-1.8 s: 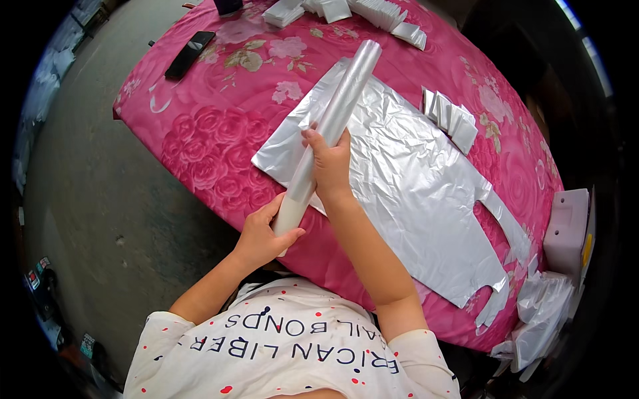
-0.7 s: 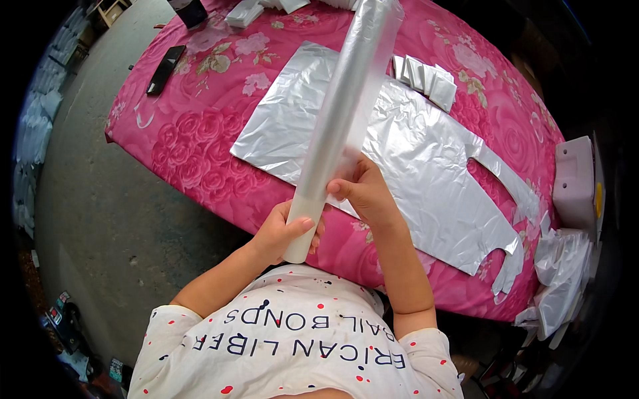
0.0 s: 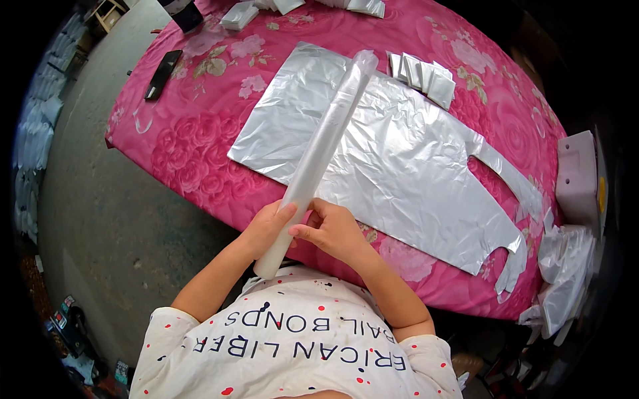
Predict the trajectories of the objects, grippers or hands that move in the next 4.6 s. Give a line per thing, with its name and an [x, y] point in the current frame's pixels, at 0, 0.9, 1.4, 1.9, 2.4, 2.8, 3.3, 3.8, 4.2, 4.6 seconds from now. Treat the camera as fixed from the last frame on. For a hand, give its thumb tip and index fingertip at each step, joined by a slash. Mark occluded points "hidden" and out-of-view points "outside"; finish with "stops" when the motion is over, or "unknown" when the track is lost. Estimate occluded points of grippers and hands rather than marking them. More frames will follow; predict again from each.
white plastic tube: [315, 165] [310, 206] [315, 210] [307, 265] [381, 179] [381, 179] [447, 180] [376, 207] [424, 128] [425, 130]
thin white plastic apron: [332, 130] [337, 184] [339, 189] [419, 176] [406, 160] [410, 160] [395, 181] [400, 186] [400, 186] [394, 196]
left hand: [295, 205]/[303, 211] [275, 255]/[275, 248] [278, 261]/[283, 250] [247, 272]/[263, 255] [367, 242]/[391, 203] [361, 267]/[384, 219] [356, 272]/[385, 228] [362, 285]/[386, 245] [350, 285]/[385, 256] [338, 261]/[356, 257]
right hand: [293, 223]/[306, 214] [397, 122]/[393, 132] [398, 137]/[397, 141] [473, 142]/[471, 146] [433, 122]/[432, 126] [445, 119]/[447, 116] [451, 198]/[459, 176] [393, 216]/[387, 194] [433, 143]/[431, 122] [395, 230]/[383, 213]

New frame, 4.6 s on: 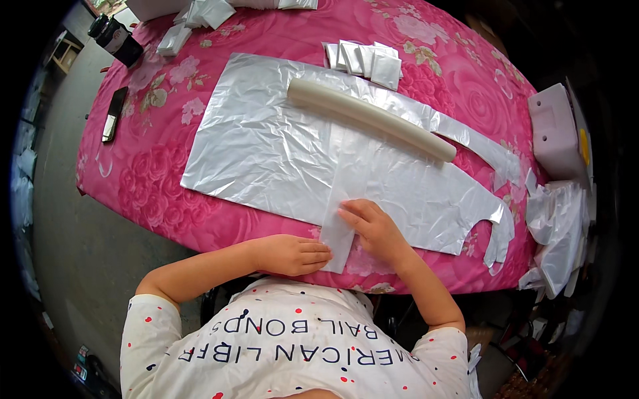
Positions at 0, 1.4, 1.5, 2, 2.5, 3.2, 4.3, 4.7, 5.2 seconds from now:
thin white plastic apron: [346, 195] [356, 169] [357, 167] [359, 171] [349, 181] [345, 174] [355, 176] [255, 280] [246, 267]
left hand: [308, 267]/[325, 260] [335, 196]/[335, 163] [343, 210]/[347, 175] [342, 210]/[350, 176] [331, 222]/[349, 205] [334, 183]/[315, 148] [357, 211]/[341, 154] [259, 265]/[266, 265] [240, 270]/[240, 267]
right hand: [360, 226]/[343, 212] [365, 188]/[363, 197] [365, 185]/[364, 196] [367, 192]/[373, 174] [367, 207]/[351, 197] [355, 176]/[361, 188] [364, 189]/[369, 166] [278, 197]/[287, 161] [250, 255]/[243, 244]

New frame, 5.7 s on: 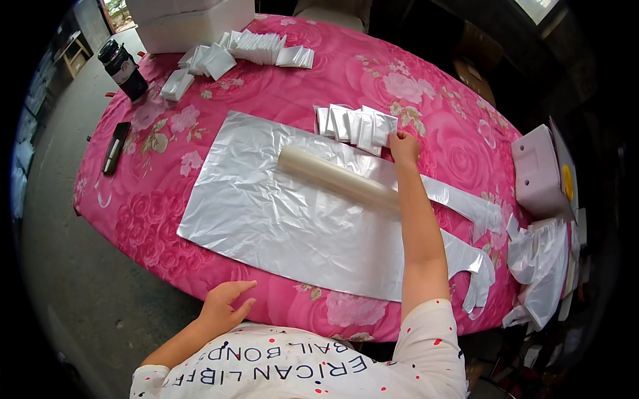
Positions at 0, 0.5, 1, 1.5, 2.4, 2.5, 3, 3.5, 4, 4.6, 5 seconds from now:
white plastic tube: [351, 183] [362, 191] [367, 235] [384, 245] [390, 248] [390, 248] [384, 248] [386, 250] stops
thin white plastic apron: [316, 211] [316, 211] [316, 211] [353, 217] [373, 230] [371, 231] [337, 216] [340, 214] [344, 215] [331, 212] [328, 209]
left hand: [251, 302]/[253, 284] [275, 301]/[280, 282] [366, 282]/[373, 241] [377, 292]/[391, 258] [400, 283]/[404, 255] [400, 272]/[400, 260] [251, 195]/[251, 197] [354, 256]/[366, 234] [364, 269]/[374, 239] [362, 270]/[372, 241] unknown
right hand: [390, 131]/[396, 133] [399, 232]/[406, 208] [381, 286]/[381, 265] [474, 275]/[479, 267] [434, 270]/[436, 266] [398, 280]/[399, 272] [360, 310]/[379, 304] [357, 313]/[370, 311] [380, 256]/[386, 268] [460, 189]/[458, 180] [520, 211]/[519, 201]

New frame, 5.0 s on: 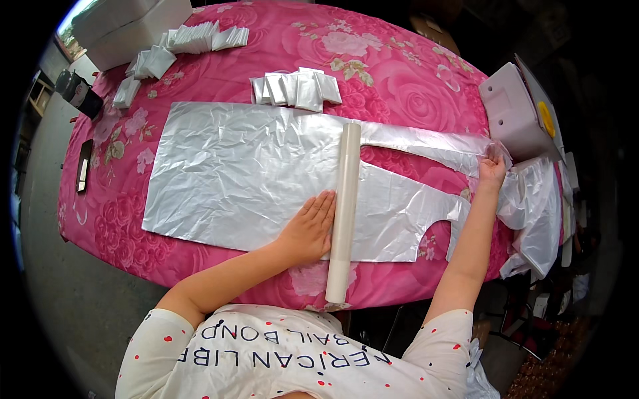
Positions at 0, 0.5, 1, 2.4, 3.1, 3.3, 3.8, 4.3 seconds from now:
white plastic tube: [344, 209] [344, 209] [344, 209] [316, 205] [179, 194] [169, 192] [168, 194] [182, 189]
thin white plastic apron: [290, 180] [274, 178] [271, 172] [278, 189] [193, 167] [189, 159] [184, 159] [203, 150]
right hand: [496, 152]/[493, 141] [288, 138]/[284, 116] [213, 197]/[199, 165] [302, 234]/[297, 197] [169, 205]/[162, 182] [156, 189]/[153, 164] [161, 175]/[167, 171] [171, 184]/[184, 172]

